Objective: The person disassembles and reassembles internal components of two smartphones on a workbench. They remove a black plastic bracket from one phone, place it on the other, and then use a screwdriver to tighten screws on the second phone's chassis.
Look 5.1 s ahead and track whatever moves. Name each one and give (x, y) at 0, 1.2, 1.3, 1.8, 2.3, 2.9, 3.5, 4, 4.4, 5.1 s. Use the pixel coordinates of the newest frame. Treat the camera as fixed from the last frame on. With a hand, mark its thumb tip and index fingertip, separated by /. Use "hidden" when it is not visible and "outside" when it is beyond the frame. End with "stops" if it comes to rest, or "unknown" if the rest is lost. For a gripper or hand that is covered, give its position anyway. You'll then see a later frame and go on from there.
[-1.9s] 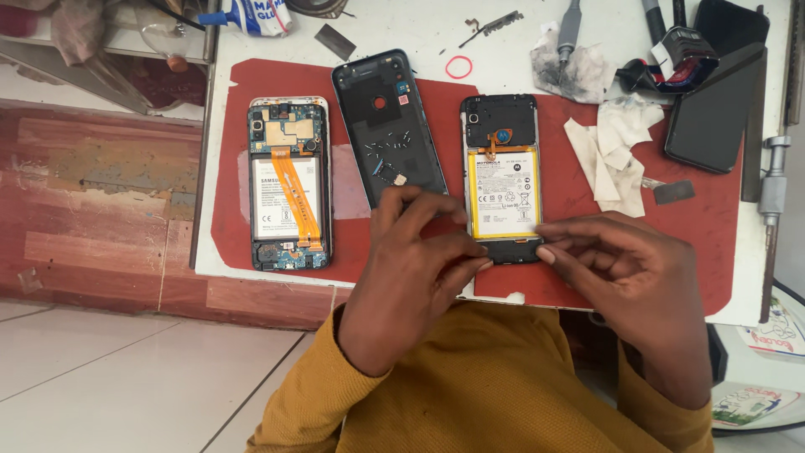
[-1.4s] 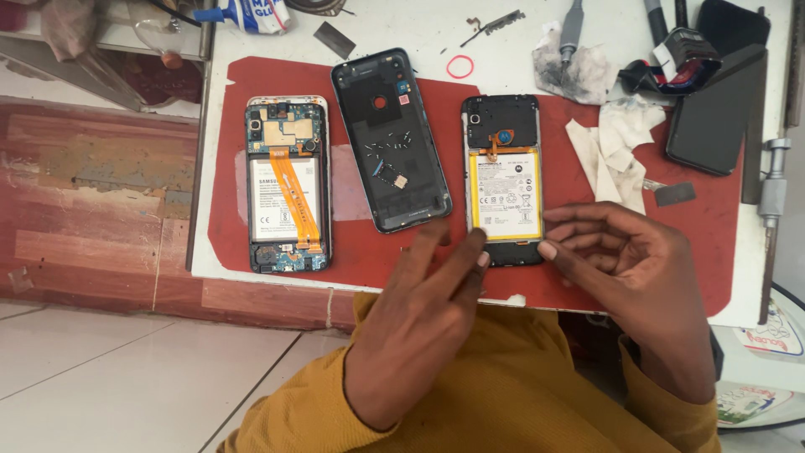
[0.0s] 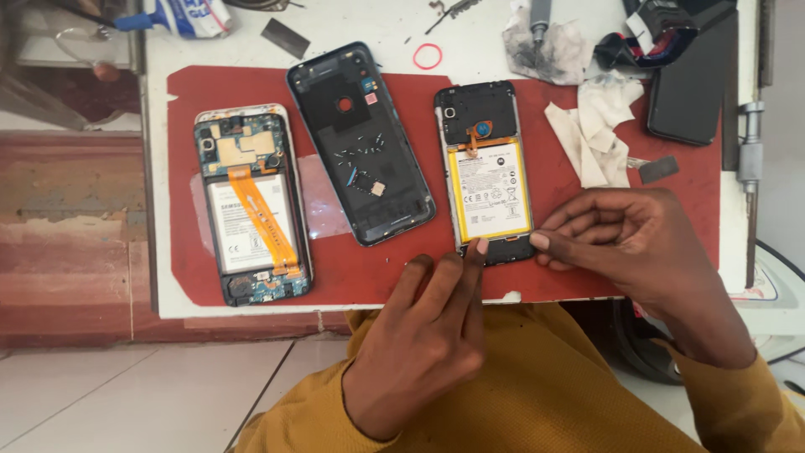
silver precision screwdriver: (750, 161) (750, 161) (773, 163) (560, 240) (402, 255) (462, 187) (381, 202) (362, 208) (398, 194) (434, 184)
black phone back cover: (361, 143) (361, 143) (361, 143) (354, 151) (345, 150) (353, 166) (353, 189) (354, 189) (351, 192) (356, 184)
bunch of tiny screws: (360, 150) (360, 150) (360, 150) (360, 150) (360, 150) (360, 150) (360, 150) (348, 197) (359, 188) hidden
left hand: (454, 307)/(461, 263) (483, 286)/(476, 261) (484, 281)/(476, 254) (315, 221)/(298, 216) (316, 223)/(302, 215) (362, 286)/(361, 263) (336, 280)/(317, 270) (345, 280)/(330, 257) (339, 241)/(304, 199) (370, 212)/(358, 201)
right hand: (546, 244)/(547, 231) (749, 172)/(788, 147) (733, 176)/(774, 151) (509, 257)/(553, 186) (406, 260)/(422, 181) (467, 197)/(529, 104) (388, 212)/(410, 131) (375, 221)/(389, 137) (409, 202)/(445, 116) (441, 191)/(490, 99)

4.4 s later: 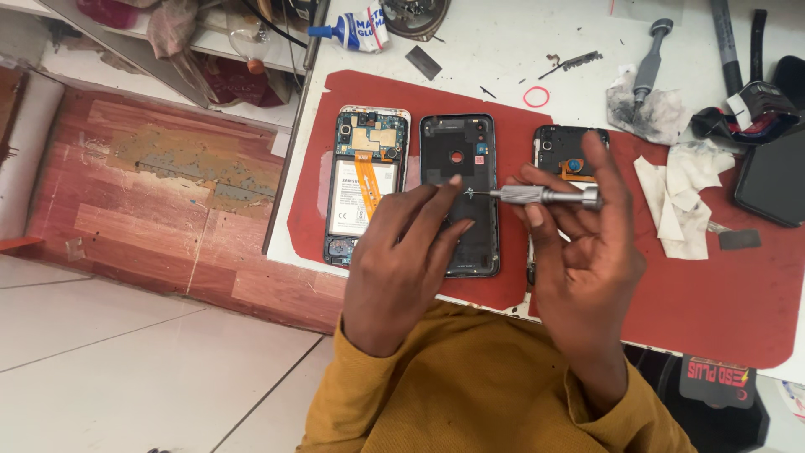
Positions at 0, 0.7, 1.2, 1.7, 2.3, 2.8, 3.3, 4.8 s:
silver precision screwdriver: (532, 195) (563, 195) (573, 194) (575, 194) (582, 195) (587, 199) (724, 272) (702, 283)
left hand: (467, 224)/(454, 180) (495, 208)/(488, 196) (487, 221)/(498, 193) (491, 221)/(501, 194) (478, 221)/(497, 190) (489, 221)/(502, 191) (513, 218)/(524, 202) (518, 219)/(528, 204)
right hand: (535, 206)/(594, 140) (569, 203)/(632, 136) (584, 200)/(637, 138) (587, 198)/(646, 137) (595, 198)/(654, 143) (609, 203)/(676, 150) (742, 277)/outside (708, 290)/(797, 270)

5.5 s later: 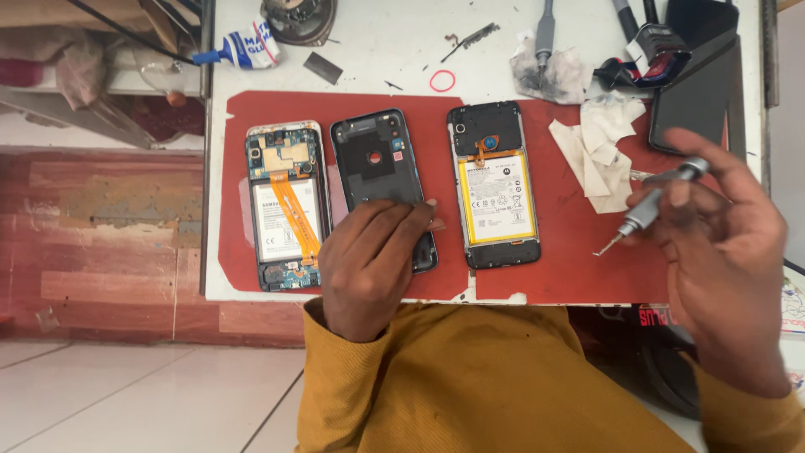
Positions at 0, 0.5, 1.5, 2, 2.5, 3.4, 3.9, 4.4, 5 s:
silver precision screwdriver: (649, 208) (647, 216) (589, 193) (589, 194) (601, 201) (575, 238) (581, 238) (583, 254) (564, 257)
left hand: (417, 223)/(426, 201) (466, 257)/(472, 230) (484, 262)/(494, 237) (480, 261)/(495, 235) (480, 262)/(494, 236) (476, 266)/(493, 239) (476, 269)/(494, 242) (481, 283)/(499, 253) (484, 282)/(500, 251)
right hand: (671, 179)/(673, 135) (661, 218)/(673, 142) (594, 196)/(619, 132) (597, 199)/(620, 131) (605, 206)/(648, 142) (604, 241)/(589, 218) (575, 243)/(594, 201) (602, 257)/(593, 233) (594, 257)/(579, 232)

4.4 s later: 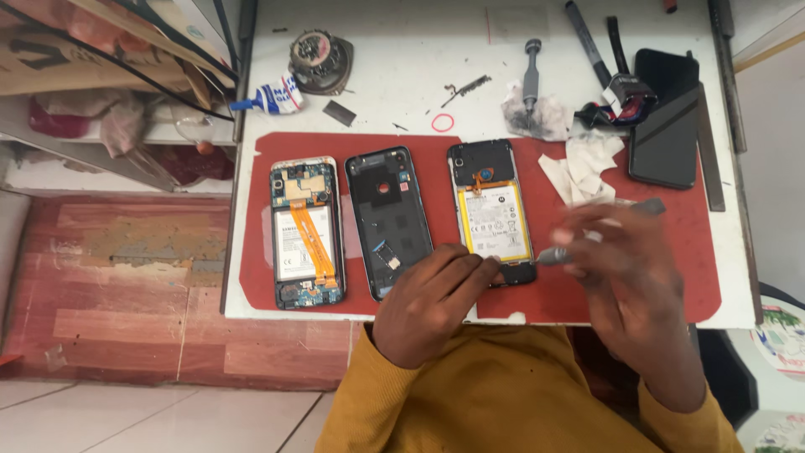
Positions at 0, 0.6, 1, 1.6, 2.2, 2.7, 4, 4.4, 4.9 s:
silver precision screwdriver: (560, 254) (547, 261) (552, 261) (552, 260) (557, 261) (560, 259) (564, 246) (610, 254) (598, 261)
left hand: (477, 290)/(491, 260) (479, 289)/(491, 259) (465, 295)/(489, 266) (458, 289)/(487, 261) (462, 285)/(487, 257) (471, 282)/(487, 258) (461, 290)/(490, 252) stops
right hand: (579, 259)/(563, 232) (574, 262)/(555, 236) (583, 263)/(560, 226) (584, 262)/(557, 226) (573, 269)/(567, 230) (570, 263)/(571, 228) (557, 256)/(620, 196) (588, 260)/(674, 210) (583, 275)/(649, 214)

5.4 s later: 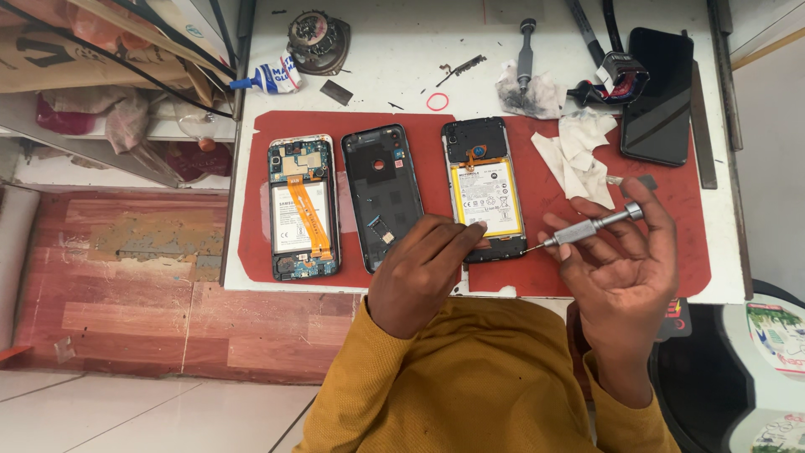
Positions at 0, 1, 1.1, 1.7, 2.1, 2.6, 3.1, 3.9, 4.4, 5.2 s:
silver precision screwdriver: (581, 230) (550, 241) (547, 248) (551, 246) (542, 248) (543, 252) (538, 241) (555, 220) (561, 227) (558, 227)
right hand: (566, 245)/(629, 182) (556, 258)/(558, 214) (568, 248)/(561, 222) (568, 249)/(556, 221) (548, 259)/(523, 240) (572, 246)/(549, 218) (532, 250)/(538, 209) (544, 225)/(617, 168) (550, 229)/(606, 176) (548, 231)/(600, 177)

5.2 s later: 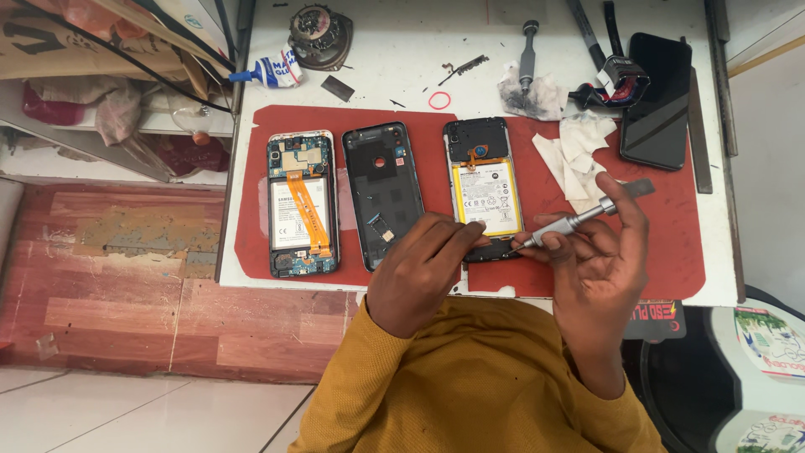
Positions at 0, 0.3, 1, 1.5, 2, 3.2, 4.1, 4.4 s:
silver precision screwdriver: (561, 228) (559, 231) (534, 252) (541, 247) (529, 251) (542, 250) (549, 224) (541, 240)
left hand: (452, 261)/(479, 222) (455, 258)/(477, 221) (451, 263)/(478, 221) (454, 261)/(476, 222) (451, 263)/(473, 228) (454, 257)/(467, 227) (457, 253)/(466, 224) (457, 239)/(457, 219)
right hand: (551, 231)/(603, 179) (549, 235)/(599, 183) (536, 257)/(549, 224) (525, 257)/(572, 218) (533, 260)/(521, 235) (535, 255)/(568, 216) (531, 235)/(610, 186) (528, 249)/(596, 190)

